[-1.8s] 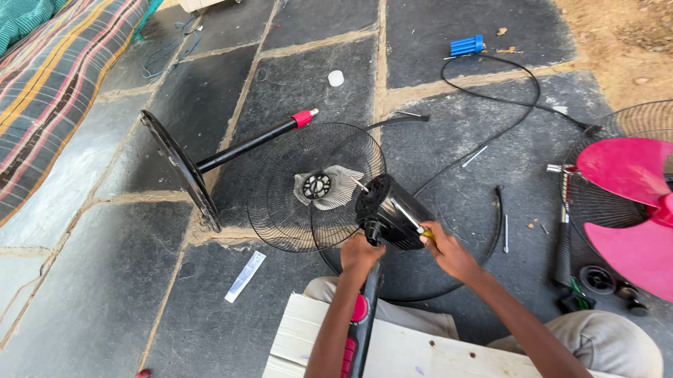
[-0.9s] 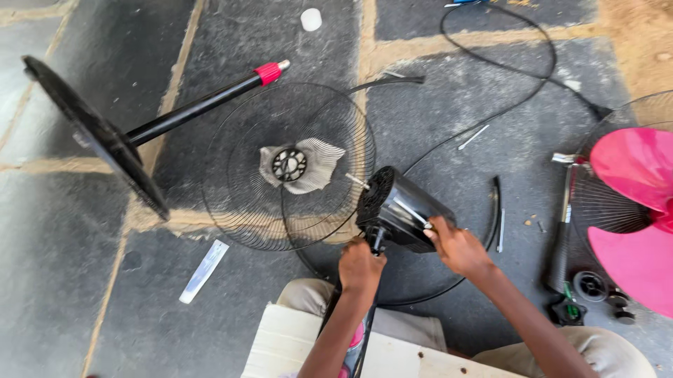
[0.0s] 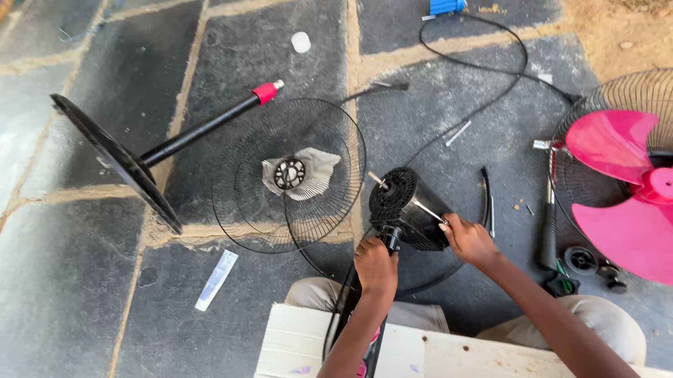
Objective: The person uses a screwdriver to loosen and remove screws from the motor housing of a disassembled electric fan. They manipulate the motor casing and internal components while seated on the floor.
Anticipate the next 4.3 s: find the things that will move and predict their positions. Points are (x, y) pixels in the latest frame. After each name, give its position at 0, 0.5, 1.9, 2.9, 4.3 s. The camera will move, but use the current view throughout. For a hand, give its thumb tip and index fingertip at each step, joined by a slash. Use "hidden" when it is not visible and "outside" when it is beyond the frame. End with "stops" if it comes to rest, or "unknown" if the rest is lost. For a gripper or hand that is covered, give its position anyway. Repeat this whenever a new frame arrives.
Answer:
black fan motor with control column: (407, 210) (407, 214) (427, 200) (421, 200) (428, 202)
yellow-handled screwdriver: (443, 223) (448, 225) (455, 221) (451, 221) (469, 205)
left hand: (395, 254)/(370, 244) (417, 249)/(406, 261) (454, 219)/(395, 204) (439, 216)/(394, 212) (432, 214)/(388, 210)
right hand: (444, 226)/(447, 218) (449, 227)/(452, 220) (455, 225)/(461, 223) (446, 220)/(450, 228) (462, 206)/(473, 211)

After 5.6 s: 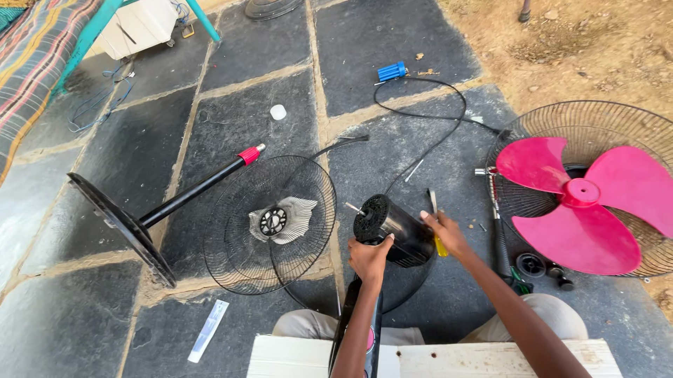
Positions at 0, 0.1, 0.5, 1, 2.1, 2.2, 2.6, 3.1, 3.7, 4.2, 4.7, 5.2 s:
black fan motor with control column: (391, 229) (391, 232) (400, 233) (382, 233) (382, 226) (380, 224) (382, 228) (382, 225) (380, 221) (382, 222) (379, 218) (384, 217)
yellow-handled screwdriver: (437, 226) (433, 230) (435, 243) (430, 235) (401, 267) (408, 267) (413, 264) (409, 268) (420, 253) (405, 249) (404, 243) (430, 240)
black wire fan grille with centre hub: (272, 222) (272, 222) (272, 222) (272, 222) (272, 222) (272, 222) (272, 222) (272, 222) (280, 220) (279, 232) (276, 238) (274, 246)
curved black plastic rim strip: (328, 314) (328, 314) (328, 314) (328, 314) (328, 314) (328, 314) (328, 314) (328, 314) (349, 291) (352, 298) (351, 306) (354, 322)
left hand: (392, 237)/(361, 242) (397, 241)/(362, 238) (392, 261)/(372, 223) (369, 257)/(360, 214) (380, 251)/(352, 212) (379, 250)/(354, 215) (379, 257)/(356, 222) (380, 255)/(356, 221) (377, 246)/(353, 221) (377, 240)/(356, 223) (372, 227)/(329, 206) (368, 217)/(351, 209)
right hand: (425, 215)/(427, 221) (420, 223)/(424, 228) (430, 226)/(429, 234) (418, 231)/(416, 228) (398, 270)/(404, 269) (405, 268)/(409, 268) (411, 264)/(417, 266) (405, 268)/(411, 272) (412, 249)/(416, 254) (402, 246)/(407, 252) (404, 256)/(409, 239) (427, 246)/(433, 232)

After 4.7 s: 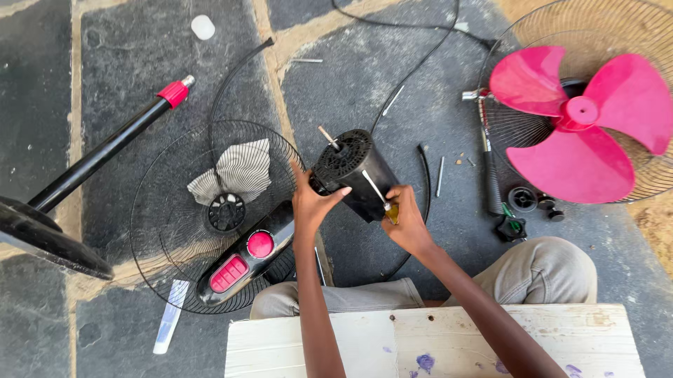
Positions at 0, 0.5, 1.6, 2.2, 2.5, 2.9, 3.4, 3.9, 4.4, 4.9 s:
black fan motor with control column: (355, 174) (362, 172) (404, 213) (401, 211) (403, 215) (399, 214) (400, 213) (404, 212) stops
yellow-handled screwdriver: (386, 203) (415, 195) (428, 207) (415, 205) (423, 220) (423, 222) (419, 211) (416, 211) (419, 194) (421, 184)
left hand: (349, 188)/(291, 163) (342, 175)/(319, 164) (403, 181)/(370, 168) (391, 185)/(374, 183) (391, 185)/(376, 178) (412, 216)/(419, 195) (400, 202)/(411, 184) (391, 185)/(368, 182) stops
right hand: (386, 217)/(393, 197) (412, 202)/(417, 186) (429, 218)/(428, 203) (414, 214)/(414, 203) (411, 209)/(413, 205) (416, 208)/(420, 201) (428, 236)/(426, 213) (421, 232)/(420, 213) (429, 210)/(422, 195) (435, 200)/(427, 182)

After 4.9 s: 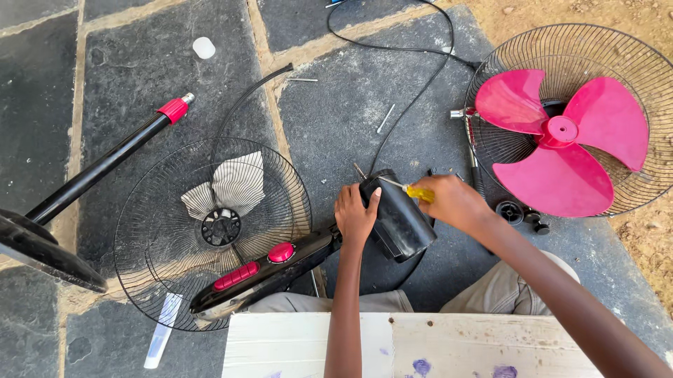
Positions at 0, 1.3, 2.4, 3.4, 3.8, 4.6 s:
yellow-handled screwdriver: (408, 189) (402, 210) (390, 180) (407, 185) (396, 173) (397, 171)
right hand: (421, 204)/(413, 187) (413, 234)/(408, 207) (403, 196)/(395, 183) (423, 198)/(406, 181) (407, 179)/(405, 172) (407, 175)/(398, 170)

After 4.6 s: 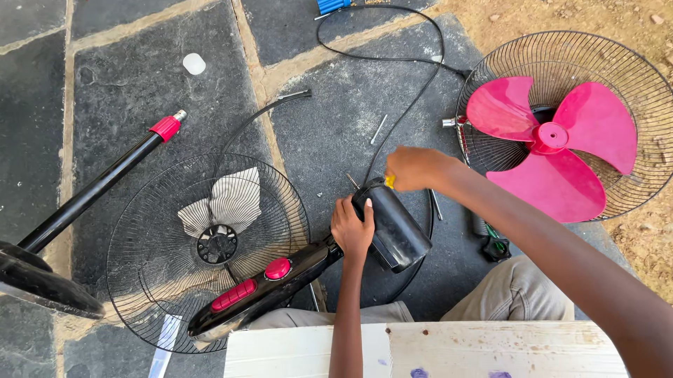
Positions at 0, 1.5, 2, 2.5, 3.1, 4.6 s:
yellow-handled screwdriver: (389, 181) (401, 175) (415, 192) (410, 202) (399, 170) (388, 149)
left hand: (368, 200)/(351, 197) (355, 200)/(352, 199) (355, 198)/(351, 201) (353, 198)/(349, 199) (358, 197)/(351, 202) (372, 203)/(353, 206)
right hand: (399, 184)/(391, 180) (406, 177)/(403, 172) (426, 205)/(413, 191) (421, 221)/(410, 198) (413, 174)/(399, 167) (394, 143)/(396, 145)

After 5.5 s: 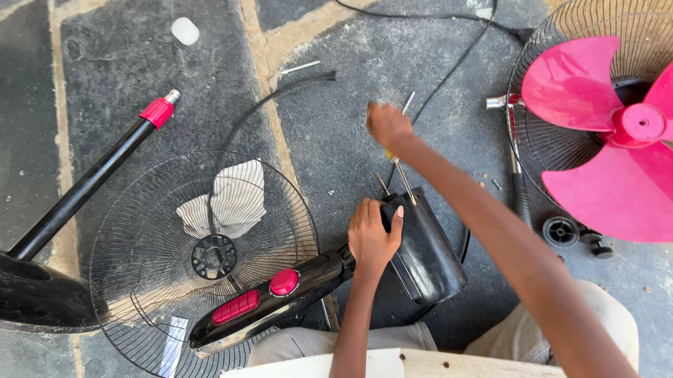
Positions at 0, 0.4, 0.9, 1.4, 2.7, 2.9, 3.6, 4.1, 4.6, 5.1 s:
black fan motor with control column: (423, 247) (423, 247) (429, 240) (416, 236) (405, 226) (410, 236) (423, 263) (407, 259) (396, 254) (388, 245)
yellow-handled screwdriver: (394, 158) (458, 136) (490, 241) (497, 258) (434, 292) (443, 302) (461, 312) (446, 300) (434, 292) (476, 278)
black wire fan grille with centre hub: (213, 256) (213, 256) (213, 256) (194, 290) (216, 258) stops
left hand: (400, 206)/(384, 208) (399, 207)/(382, 206) (474, 269)/(392, 261) (451, 287)/(383, 247) (415, 265)/(375, 218) (419, 279)/(376, 232) (440, 319)/(374, 270) (434, 302)/(371, 258) (423, 297)/(372, 252) (424, 290)/(363, 245)
right hand: (374, 115)/(377, 112) (466, 93)/(478, 109) (448, 205)/(448, 225) (440, 223)/(447, 239) (409, 236)/(417, 238) (413, 251)/(425, 238) (430, 297)/(473, 255) (414, 300)/(451, 252) (404, 296)/(439, 247) (501, 242)/(496, 223)

